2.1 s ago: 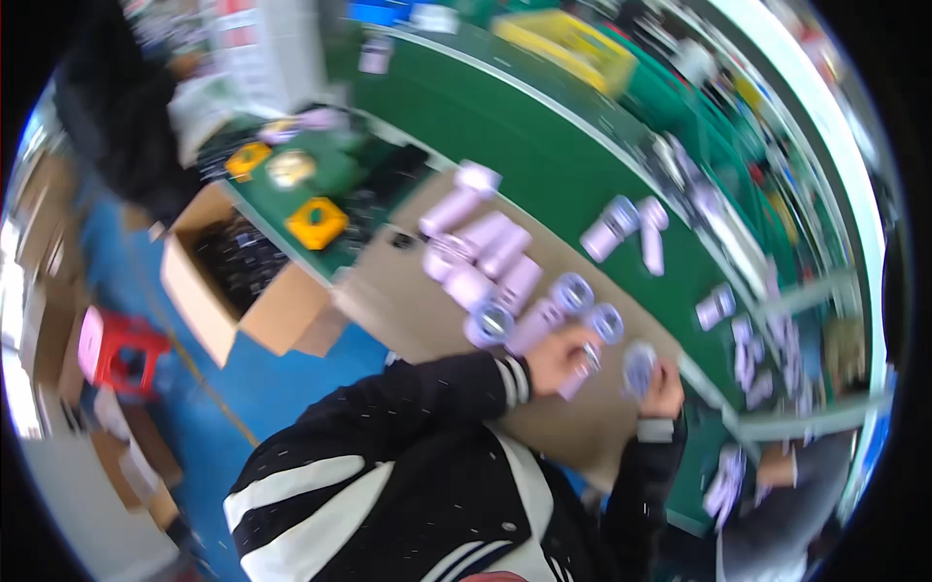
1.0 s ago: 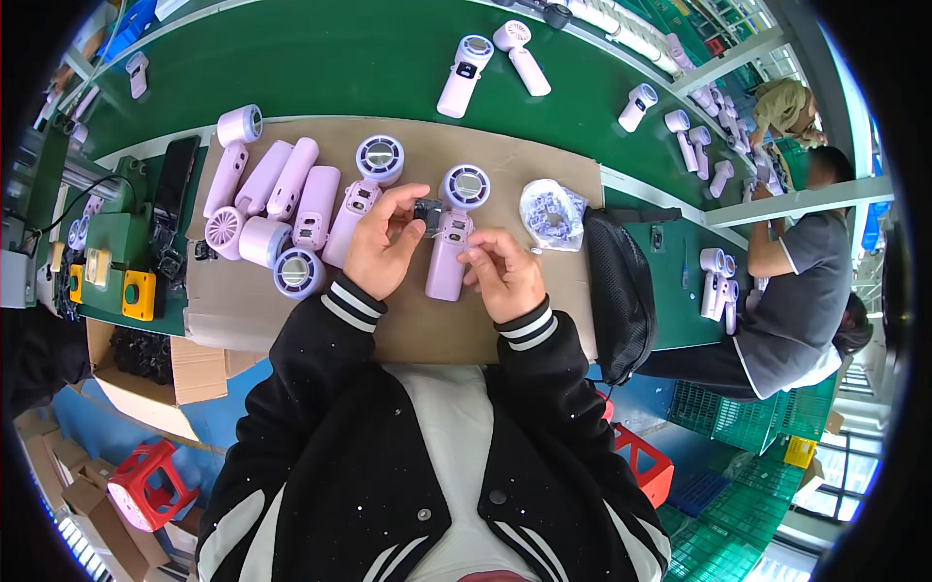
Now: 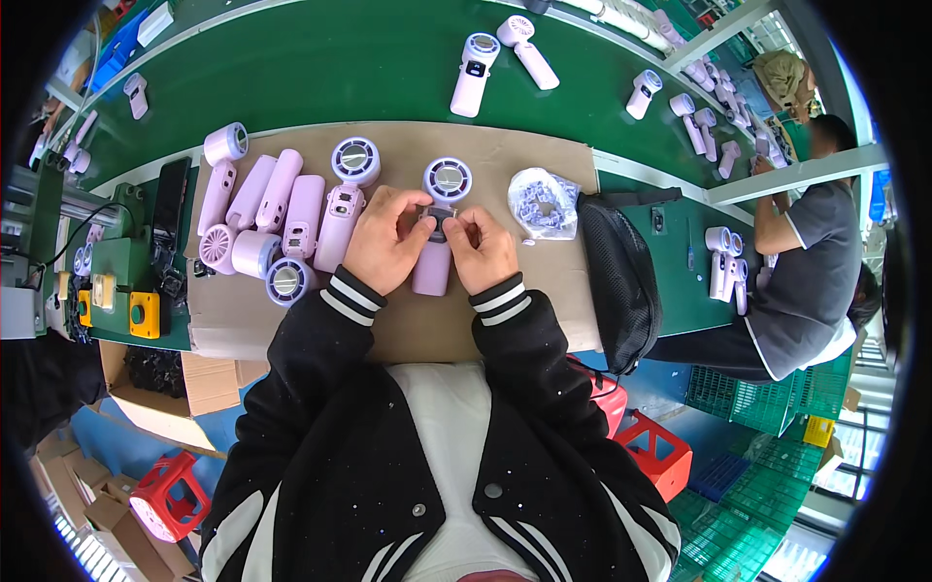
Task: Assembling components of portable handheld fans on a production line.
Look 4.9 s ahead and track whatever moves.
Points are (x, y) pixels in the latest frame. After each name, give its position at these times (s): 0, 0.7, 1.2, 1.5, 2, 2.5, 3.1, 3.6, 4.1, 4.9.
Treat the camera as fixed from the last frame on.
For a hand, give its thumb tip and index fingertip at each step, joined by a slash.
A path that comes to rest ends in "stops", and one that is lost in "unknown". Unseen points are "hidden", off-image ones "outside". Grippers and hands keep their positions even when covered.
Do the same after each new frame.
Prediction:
lilac handheld fan: (438, 227) (453, 202) (441, 206) (322, 207) (111, 277) (119, 286) (119, 286) (120, 264) (160, 140) (422, 29)
small black display cover: (435, 223) (478, 204) (441, 219) (355, 226) (84, 291) (423, 22) stops
left hand: (424, 227)/(431, 205) (442, 225)/(440, 193) (445, 238)/(439, 194) (292, 260)/(278, 201) (95, 291)/(96, 279) unknown
right hand: (450, 233)/(454, 227) (465, 226)/(463, 194) (460, 239)/(465, 197) (427, 238)/(427, 176) (478, 197)/(472, 184) (490, 188)/(478, 181) (485, 191)/(479, 183) (484, 208)/(476, 196) (507, 231)/(501, 216) (540, 212)/(538, 200)

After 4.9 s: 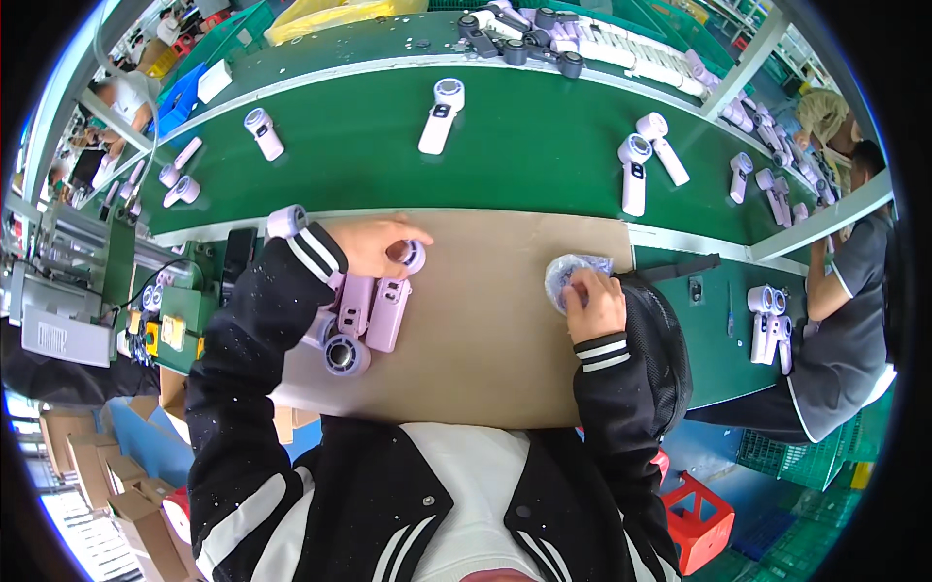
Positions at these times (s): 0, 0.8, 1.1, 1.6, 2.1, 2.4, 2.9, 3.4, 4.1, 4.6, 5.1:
lilac handheld fan: (395, 294) (454, 327) (449, 326) (445, 327) (438, 328) (445, 325) (416, 301) (172, 328) (176, 327) stops
small black display cover: hidden (266, 328) (270, 337) (270, 338) (437, 332) (445, 324) (421, 317) (170, 334) (171, 328) stops
left hand: (406, 264)/(426, 232) (268, 332)/(267, 306) (274, 356)/(275, 334) (273, 345)/(270, 329) (422, 344)/(420, 334) (424, 330)/(418, 313) (407, 335)/(395, 302) (163, 338)/(163, 325) (162, 328)/(163, 319) (34, 315)/(29, 304) (71, 325)/(57, 311)
right hand: (575, 291)/(572, 280) (481, 326)/(476, 318) (467, 337)/(462, 334) (459, 343)/(463, 312) (453, 348)/(458, 332) (469, 331)/(471, 323) (422, 333)/(424, 290) (504, 287)/(501, 268) (512, 288)/(507, 275) stops

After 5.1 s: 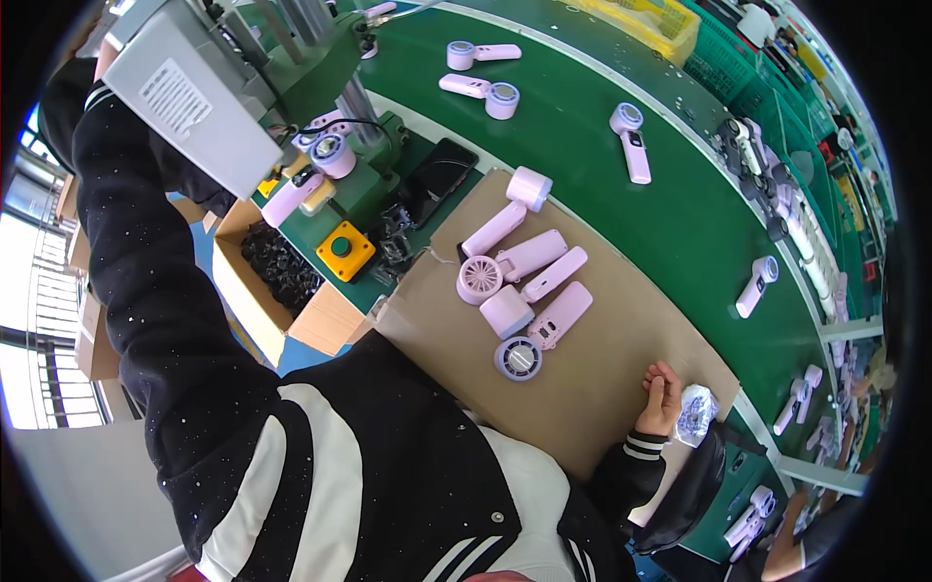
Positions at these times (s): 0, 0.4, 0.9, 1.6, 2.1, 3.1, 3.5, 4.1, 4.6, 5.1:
lilac handheld fan: (307, 179) (307, 179) (427, 176) (630, 163) (671, 205) (407, 168) (312, 170) (309, 179) stops
small black display cover: (301, 178) (301, 178) hidden hidden (663, 202) (400, 172) (303, 176) stops
left hand: (183, 96)/(175, 71) (236, 170)/(239, 141) (408, 205)/(413, 166) (612, 173)/(619, 158) (644, 218)/(669, 187) (386, 211)/(387, 171) (297, 202)/(296, 179) (107, 71)/(131, 41) (137, 5)/outside (140, 33)/(146, 19)
right hand: (656, 377)/(657, 363) (652, 379)/(654, 365) (655, 406)/(658, 391) (700, 441)/(704, 430) (693, 421)/(698, 408) (642, 344)/(656, 322) (656, 354)/(652, 344) (657, 358)/(652, 350) stops

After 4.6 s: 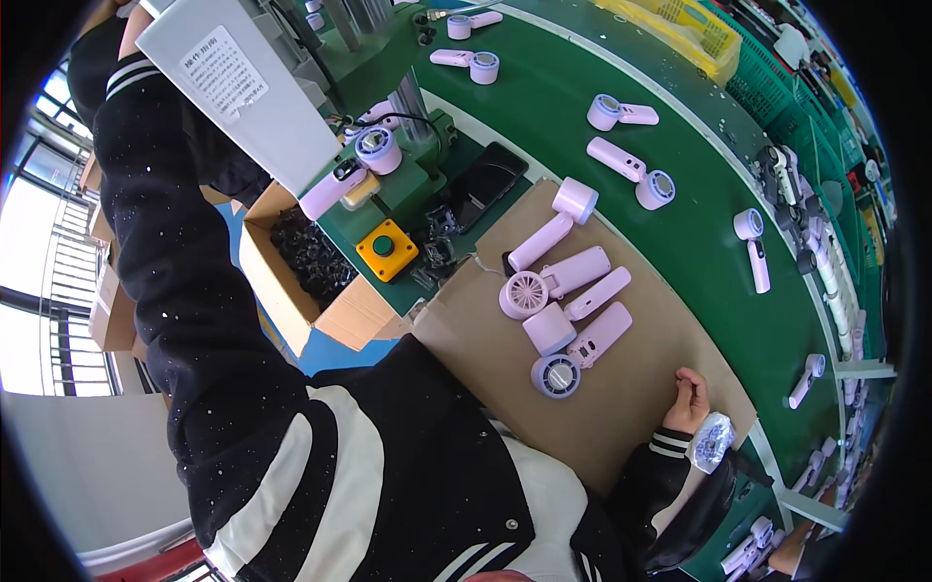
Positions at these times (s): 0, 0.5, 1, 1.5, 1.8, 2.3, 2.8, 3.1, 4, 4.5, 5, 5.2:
lilac handheld fan: (349, 172) (349, 172) (351, 171) (378, 165) (490, 158) (614, 113) (687, 189) stops
lilac handheld fan: (631, 170) (631, 170) (631, 170) (631, 170) (631, 170) (631, 170) (711, 287) (679, 396) (653, 399) (663, 392) stops
small black display cover: hidden hidden hidden hidden hidden hidden hidden hidden (443, 191) (657, 411) (659, 384) (665, 390)
left hand: outside (173, 7)/outside (315, 156)/(317, 151) (353, 186)/(349, 174) (464, 167)/(466, 156) (615, 116)/(613, 103) (683, 297)/(704, 248) (662, 402)/(666, 344) (448, 200)/(462, 192) (643, 412)/(660, 404) (643, 384)/(666, 364) (646, 390)/(672, 372)

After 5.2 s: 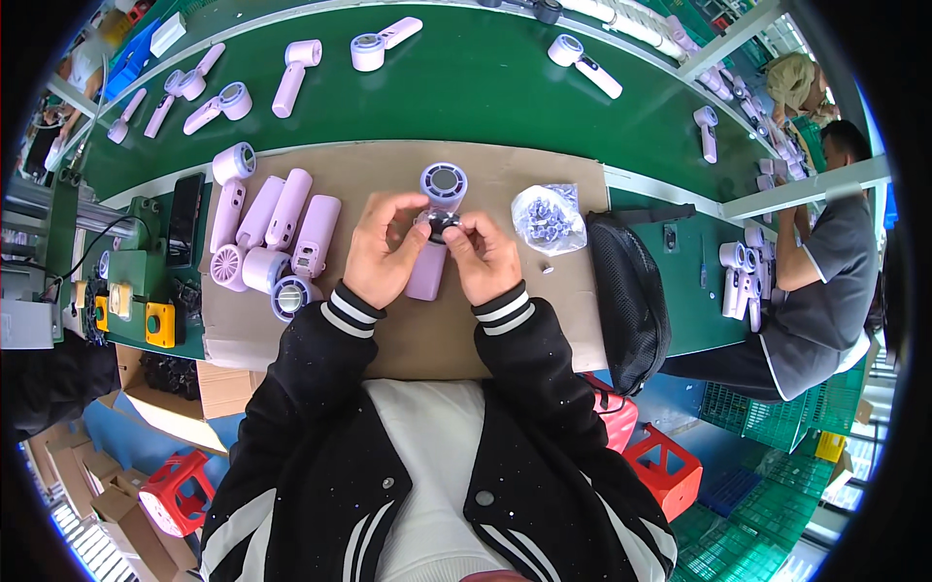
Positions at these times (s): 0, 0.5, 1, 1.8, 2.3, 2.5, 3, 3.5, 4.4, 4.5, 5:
lilac handheld fan: (434, 228) (435, 220) (439, 223) (447, 202) (454, 196) (465, 188) (470, 210) (465, 206) (495, 210) (536, 184) (459, 186)
small black display cover: (438, 224) (460, 231) (438, 218) (449, 210) (457, 201) (467, 195) (472, 220) (468, 218) (493, 223) (530, 197) (517, 202)
left hand: (418, 240)/(423, 203) (430, 241)/(420, 208) (431, 231)/(429, 208) (437, 233)/(437, 197) (440, 230)/(440, 186) (448, 228)/(446, 183) (467, 240)/(463, 192) (468, 244)/(463, 196) (472, 233)/(462, 182) (467, 230)/(456, 182) (467, 225)/(448, 161)
right hand: (447, 240)/(453, 234) (466, 236)/(473, 233) (452, 233)/(458, 214) (455, 228)/(458, 194) (458, 224)/(461, 188) (470, 223)/(473, 184) (445, 236)/(467, 204) (441, 236)/(456, 205) (501, 219)/(489, 195) (547, 192)/(530, 168) (470, 219)/(463, 179)

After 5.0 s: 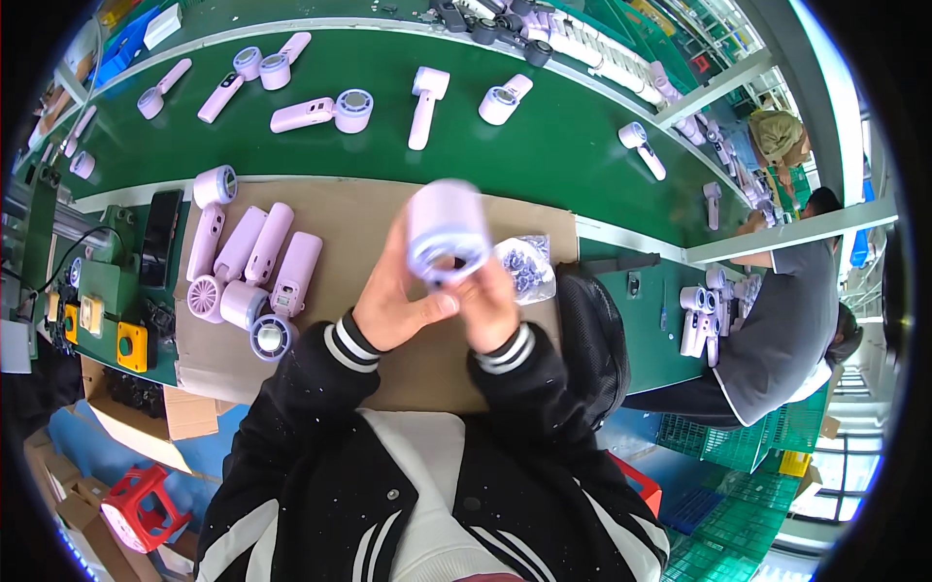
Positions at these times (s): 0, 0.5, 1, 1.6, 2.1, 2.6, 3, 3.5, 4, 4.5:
lilac handheld fan: (450, 247) (487, 249) (536, 221) (602, 184) stops
lilac handheld fan: (504, 99) (504, 99) (504, 99) (508, 174) (390, 290) (390, 290) (390, 290) (390, 290) (390, 290) (388, 306)
small black display cover: (500, 263) (487, 266) hidden hidden (607, 182) stops
small black display cover: hidden hidden hidden hidden (163, 304) (317, 320) (375, 283) (421, 324) (363, 274) (374, 275)
tiny lilac button: (515, 315) (515, 315) (515, 315) hidden hidden hidden (531, 309) (475, 309) (407, 308) (405, 298)
left hand: (450, 280)/(435, 213) (473, 296)/(471, 237) (460, 284)/(454, 235) (407, 298)/(407, 256) (159, 320)/(153, 293) (313, 328)/(314, 293) (376, 294)/(376, 262) (411, 319)/(430, 304) (362, 291)/(360, 252) (366, 291)/(364, 258)
right hand: (453, 274)/(449, 233) (489, 251)/(470, 239) (558, 122)/(571, 103) (525, 171)/(544, 126) (444, 237)/(466, 242) (519, 310)/(524, 300) (522, 312)/(534, 297) (524, 329)/(527, 324) (415, 320)/(411, 315) (408, 311)/(408, 304)

